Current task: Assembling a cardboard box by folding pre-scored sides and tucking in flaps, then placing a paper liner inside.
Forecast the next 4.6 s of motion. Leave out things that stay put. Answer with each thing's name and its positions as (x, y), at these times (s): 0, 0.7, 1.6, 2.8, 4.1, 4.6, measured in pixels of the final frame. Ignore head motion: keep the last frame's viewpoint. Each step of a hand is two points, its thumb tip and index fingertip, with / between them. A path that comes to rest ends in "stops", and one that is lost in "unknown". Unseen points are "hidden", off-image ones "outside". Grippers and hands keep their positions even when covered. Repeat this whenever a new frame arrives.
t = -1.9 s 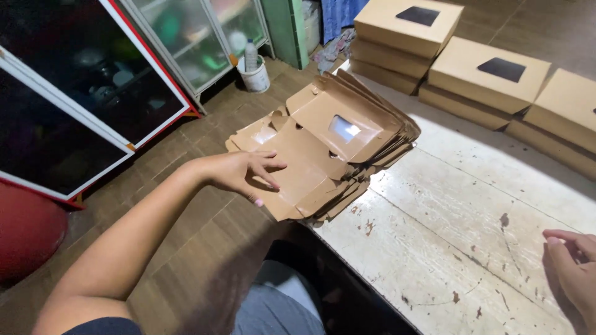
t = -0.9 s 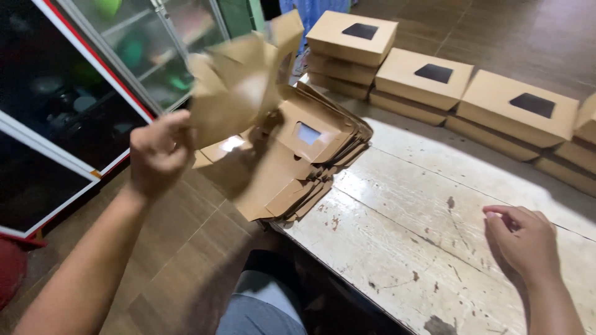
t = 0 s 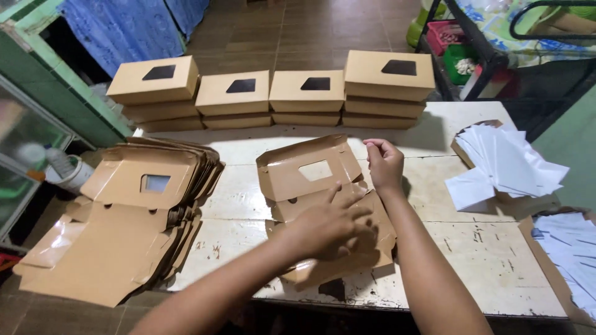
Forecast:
brown cardboard box blank with window: (321, 207) (302, 218) (300, 212) (299, 198) (310, 193) (315, 198)
left hand: (343, 255)/(367, 232) (356, 212)/(344, 182) (350, 183)/(349, 168) (336, 170)/(340, 142) (343, 193)/(337, 151) (324, 162)/(335, 165)
right hand: (370, 145)/(366, 142) (392, 141)/(387, 136) (381, 143)/(375, 139) (363, 164)/(359, 161) (376, 175)/(374, 167) (366, 169)/(372, 171)

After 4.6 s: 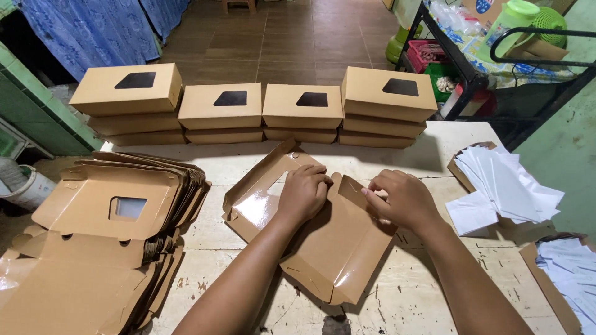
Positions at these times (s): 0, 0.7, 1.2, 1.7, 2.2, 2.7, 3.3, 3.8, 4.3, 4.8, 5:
brown cardboard box blank with window: (312, 221) (312, 222) (319, 227) (333, 233) (332, 237) (330, 237) (335, 237) (335, 241) (337, 243) stops
left hand: (321, 183)/(331, 185) (317, 186)/(331, 188) (324, 195)/(324, 164) (340, 203)/(334, 179) (341, 202)/(335, 180) (328, 188)/(328, 181) (327, 190)/(326, 174) (311, 180)/(328, 169) (314, 180)/(330, 176) (327, 184)/(322, 175) (330, 186)/(327, 179)
right hand: (368, 192)/(373, 194) (342, 225)/(343, 212) (374, 211)/(362, 199) (368, 205)/(364, 203) (354, 218)/(355, 217) (355, 212)/(363, 213) (373, 198)/(372, 197) (351, 209)/(347, 204) (344, 212)/(343, 197) (368, 197)/(364, 196) (367, 195)/(368, 201)

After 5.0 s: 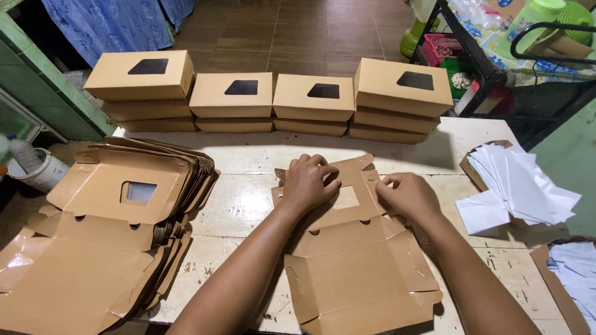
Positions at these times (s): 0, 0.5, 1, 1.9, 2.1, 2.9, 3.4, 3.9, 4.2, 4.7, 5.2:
brown cardboard box blank with window: (345, 238) (346, 246) (346, 248) (356, 250) (358, 251) (357, 250) (351, 245) (342, 243) (342, 241) (346, 243) (348, 245)
left hand: (338, 180)/(335, 173) (347, 196)/(349, 184) (350, 199)/(342, 193) (319, 162)/(317, 156) (330, 169)/(333, 161) (329, 174)/(336, 167) (315, 180)/(325, 173) (318, 181)/(322, 182) (318, 181)/(323, 181) (317, 173)/(321, 155) (321, 182)/(332, 156)
right hand: (375, 190)/(375, 197) (367, 183)/(362, 176) (363, 190)/(359, 180) (397, 188)/(393, 177) (398, 188)/(394, 178) (383, 184)/(384, 177) (380, 188)/(378, 180) (364, 198)/(368, 194) (361, 199)/(361, 187) (381, 176)/(381, 177) (386, 186)/(381, 183)

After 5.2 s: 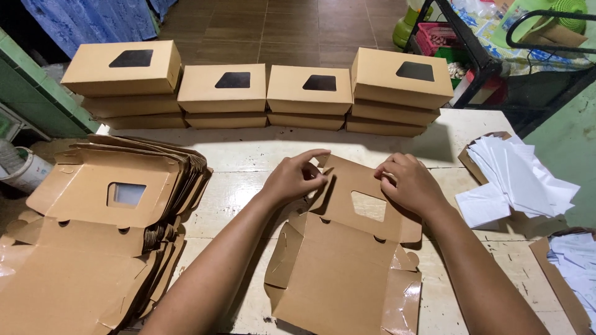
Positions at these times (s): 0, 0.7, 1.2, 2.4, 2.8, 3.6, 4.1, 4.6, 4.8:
brown cardboard box blank with window: (347, 242) (347, 242) (334, 239) (340, 216) (343, 219) (348, 215) (350, 213) (354, 211) (355, 211)
left hand: (319, 178)/(329, 151) (333, 202)/(337, 180) (294, 191)/(311, 157) (328, 193)/(328, 178) (331, 190)/(328, 165) (328, 184)/(327, 169) (319, 201)/(324, 186) (309, 187)/(333, 167) (298, 170)/(314, 150)
right hand: (384, 181)/(379, 178) (377, 189)/(365, 169) (344, 236)/(341, 196) (347, 220)/(337, 192) (344, 224)/(344, 200) (348, 211)/(350, 191) (349, 206)/(351, 191) (352, 210)/(358, 194) (343, 227)/(358, 196)

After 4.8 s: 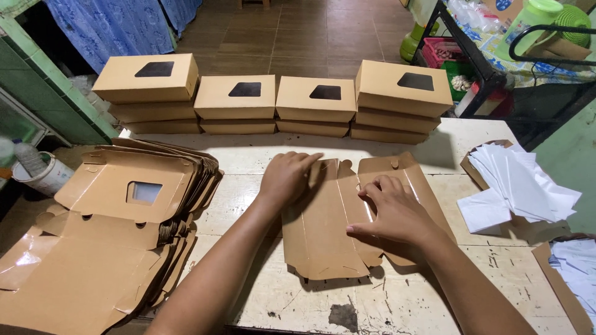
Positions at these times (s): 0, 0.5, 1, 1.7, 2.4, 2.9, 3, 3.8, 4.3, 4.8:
brown cardboard box blank with window: (359, 214) (367, 207) (368, 205) (368, 204) (366, 205) (370, 207) (368, 207) (362, 202) (376, 199) (387, 203)
left hand: (304, 174)/(320, 156) (306, 166)/(300, 162) (311, 181)/(304, 181) (306, 182)/(318, 170) (305, 162)/(296, 129) (330, 187)/(343, 174) (331, 188)/(343, 176) (315, 164)/(310, 172) (350, 202)/(351, 164) (351, 211)/(361, 195)
right hand: (347, 228)/(362, 199) (354, 211)/(374, 192) (356, 210)/(377, 190) (357, 209)/(377, 190) (345, 251)/(337, 207) (348, 251)/(339, 206) (349, 250)/(340, 206) (358, 219)/(355, 191) (375, 229)/(373, 189) (382, 229)/(373, 190)

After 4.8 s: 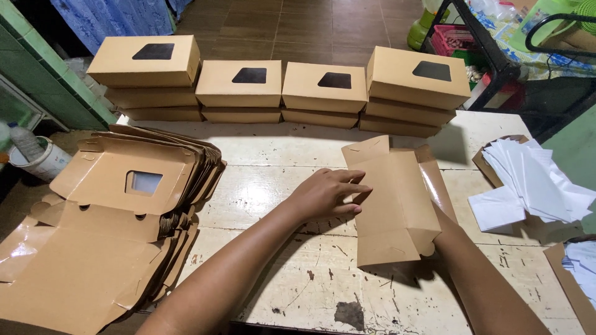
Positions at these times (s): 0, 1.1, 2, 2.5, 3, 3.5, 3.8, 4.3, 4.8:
brown cardboard box blank with window: (396, 200) (367, 209) (418, 195) (419, 194) (392, 208) (368, 227) (357, 236) (347, 227) (352, 222)
left hand: (359, 207)/(370, 191) (339, 164)/(309, 122) (377, 249)/(391, 186) (373, 246)/(385, 203) (345, 166)/(350, 138) (299, 145)/(326, 149) (295, 131)/(308, 124) (309, 163)/(313, 156) (322, 171)/(321, 165)
right hand: (389, 225)/(381, 185) (374, 223)/(347, 194) (390, 201)/(381, 179) (383, 198)/(376, 179) (380, 198)/(375, 181) (359, 234)/(355, 194) (355, 264)/(341, 223) (358, 249)/(349, 219) (360, 239)/(357, 208)

